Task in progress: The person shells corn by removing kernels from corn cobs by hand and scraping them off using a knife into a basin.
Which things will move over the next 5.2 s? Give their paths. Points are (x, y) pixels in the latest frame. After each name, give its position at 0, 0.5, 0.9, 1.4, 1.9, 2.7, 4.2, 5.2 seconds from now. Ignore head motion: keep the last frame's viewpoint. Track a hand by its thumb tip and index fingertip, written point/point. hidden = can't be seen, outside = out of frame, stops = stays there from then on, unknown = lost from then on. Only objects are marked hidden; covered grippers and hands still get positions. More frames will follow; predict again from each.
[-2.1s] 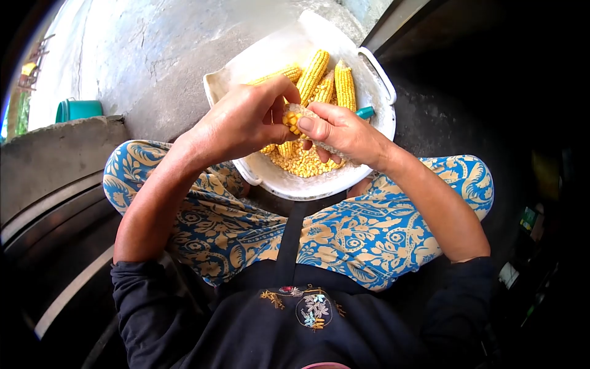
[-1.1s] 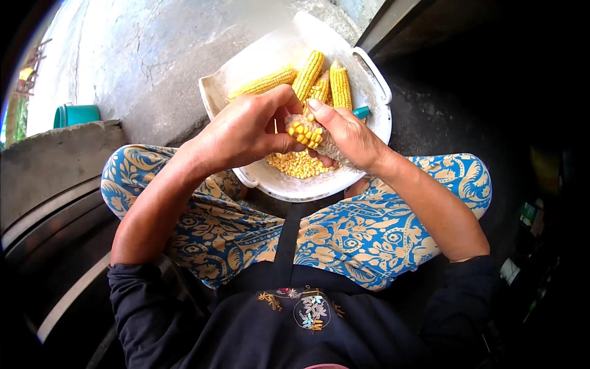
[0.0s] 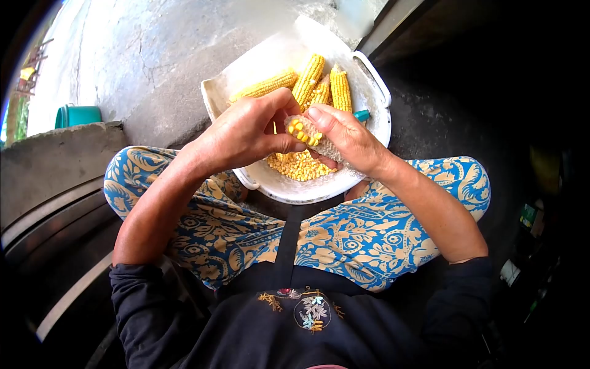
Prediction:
mostly shelled pale corn cob: (321, 142) (319, 137) (318, 133) (318, 130) (323, 133) (341, 114) (311, 109) (243, 78)
left hand: (295, 145)/(290, 120) (290, 142)/(289, 116) (307, 120)/(300, 108) (292, 94)/(293, 108) (290, 97)/(293, 123) (317, 161)/(307, 142) (340, 146)/(320, 154) (251, 69)/(262, 80)
right hand: (314, 111)/(302, 127) (300, 150)/(294, 137) (302, 147)/(298, 92) (299, 132)/(306, 124) (328, 115)/(310, 108) (330, 86)/(325, 107) (324, 64)/(330, 85) (344, 102)/(343, 102)

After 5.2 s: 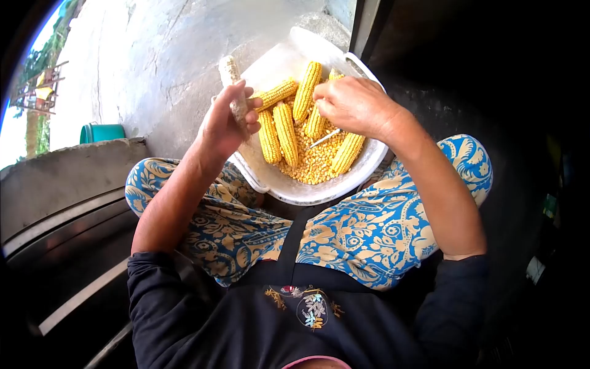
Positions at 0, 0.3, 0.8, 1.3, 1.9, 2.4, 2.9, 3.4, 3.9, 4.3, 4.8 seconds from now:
mostly shelled pale corn cob: (234, 92) (270, 117) hidden hidden hidden hidden hidden hidden hidden hidden hidden
teal-handled knife tool: (330, 136) (330, 136) (330, 136) (367, 131) (220, 111) (184, 156) (226, 154) (232, 133) (196, 133) (204, 118) (287, 82)
left hand: (239, 83)/(251, 92) (280, 109)/(278, 118) (342, 119)/(338, 104) (349, 148)/(348, 137) (346, 121)/(346, 102) (336, 119)/(329, 100) (317, 134)/(304, 112) (319, 145)/(306, 124) (316, 143)/(304, 125) (317, 144)/(305, 129) (323, 141)/(308, 132)
right hand: (323, 101)/(326, 101) (329, 74)/(330, 65) (368, 78)/(367, 77) (346, 68)/(353, 56) (355, 104)/(359, 98) (351, 117)/(353, 104) (360, 120)/(362, 105) (355, 119)/(357, 104) stops

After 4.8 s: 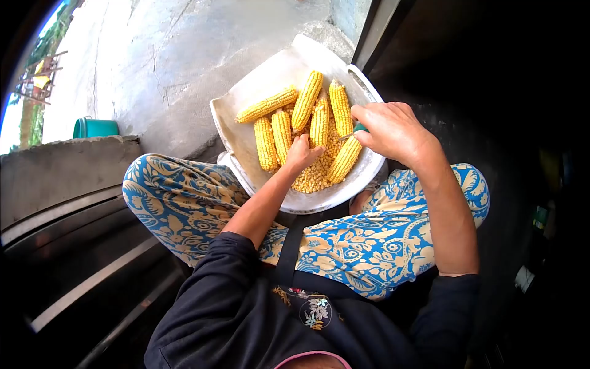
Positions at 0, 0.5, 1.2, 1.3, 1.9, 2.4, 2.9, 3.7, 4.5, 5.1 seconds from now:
teal-handled knife tool: (357, 129) (358, 132) (366, 117) (366, 117) (366, 121) (365, 122) (364, 124) (367, 125) (378, 116) (393, 103)
right hand: (361, 132)/(362, 119) (363, 135)/(363, 123) (376, 114)/(376, 112) (377, 114)/(377, 111) (372, 122)/(372, 109) (370, 123)/(370, 111) (373, 120)/(370, 113) (371, 125)/(371, 114) (380, 116)/(381, 102) (402, 101)/(403, 91)

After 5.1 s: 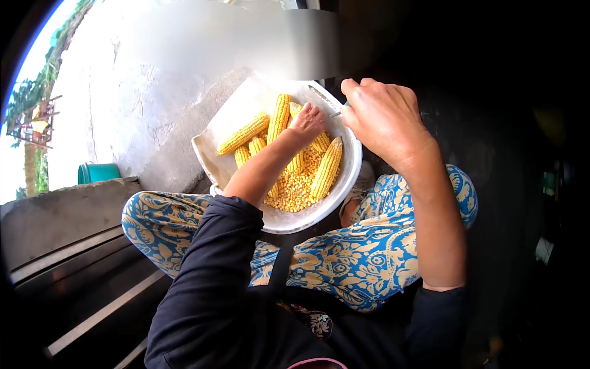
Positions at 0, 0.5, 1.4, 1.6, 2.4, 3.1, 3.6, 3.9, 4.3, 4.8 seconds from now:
teal-handled knife tool: (343, 110) (289, 91) (313, 234) (315, 237) (307, 248) (296, 244) (295, 237) (289, 235) (272, 221) (292, 205)
full yellow corn cob: (311, 128) (243, 127) (230, 156) (236, 157) (238, 163) (234, 162) (237, 165) (239, 164) (238, 166) (253, 166)
left hand: (318, 126)/(319, 123) (236, 115)/(261, 117) (222, 146)/(248, 139) (226, 149)/(252, 141) (228, 149)/(254, 146) (223, 154)/(250, 147) (228, 157)/(253, 151) (230, 154)/(254, 152) (232, 157)/(253, 154) (241, 159)/(257, 158)
right hand: (353, 105)/(355, 94) (323, 89)/(323, 75) (350, 271)/(345, 251) (344, 276)/(340, 259) (329, 285)/(324, 266) (315, 284)/(304, 264) (313, 269)/(311, 251) (305, 266)/(301, 245) (286, 250)/(280, 228) (311, 226)/(307, 212)

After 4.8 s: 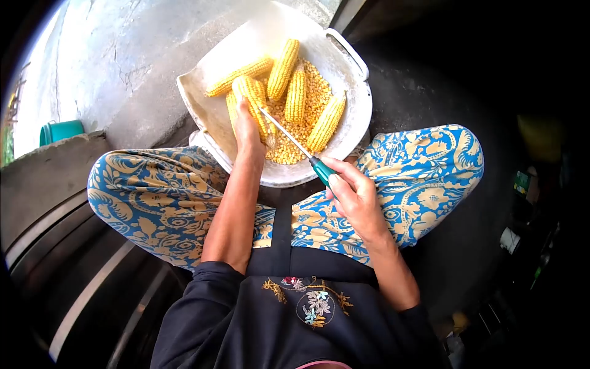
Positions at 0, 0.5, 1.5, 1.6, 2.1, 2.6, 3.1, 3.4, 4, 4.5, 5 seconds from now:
teal-handled knife tool: (308, 155) (310, 183) (292, 179) (287, 174) (287, 161) (279, 150) (313, 107) (304, 107) (317, 107) (326, 101) (325, 96)
full yellow corn cob: (255, 109) (249, 112) (248, 122) (248, 122) (250, 124) (250, 127) (273, 129) (279, 128) (300, 130) (307, 128) (306, 128)
left hand: (236, 102)/(251, 102) (219, 86)/(249, 83) (223, 100)/(247, 99) (223, 101)/(246, 100) (223, 102)/(243, 100) (233, 102)/(252, 104) (252, 90)/(280, 96) (258, 88)/(283, 92) (309, 111)/(303, 95) (313, 111)/(304, 96) (305, 101)/(306, 99)
right hand: (331, 179)/(323, 164) (331, 219)/(328, 193) (307, 206)/(305, 183) (298, 210)/(296, 186) (306, 183)/(300, 170) (293, 171)/(290, 153) (322, 132)/(318, 120) (318, 131)/(313, 121) (323, 129)/(324, 116) stops

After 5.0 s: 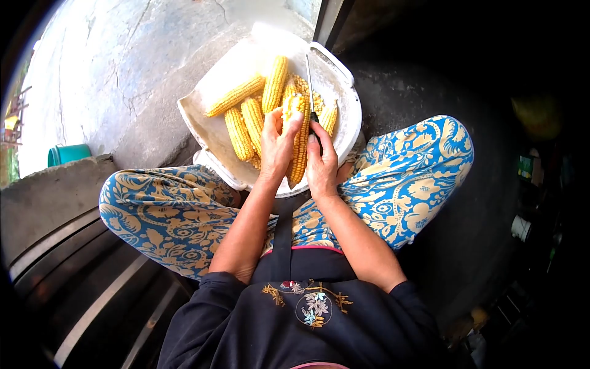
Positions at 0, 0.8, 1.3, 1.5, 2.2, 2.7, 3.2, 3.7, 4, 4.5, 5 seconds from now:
full yellow corn cob: (297, 138) (295, 138) (294, 139) (290, 141) (289, 143) (296, 146) (300, 144) (301, 147) (299, 148) (301, 150) (305, 154)
left hand: (292, 112)/(294, 111) (289, 112)/(290, 108) (273, 108)/(288, 113) (282, 106)/(290, 109) (282, 105)/(290, 117) (280, 112)/(292, 112) (292, 109)/(295, 108) (287, 115)/(291, 109) (291, 112)/(294, 110) (282, 110)/(295, 108) (296, 117)/(297, 107)

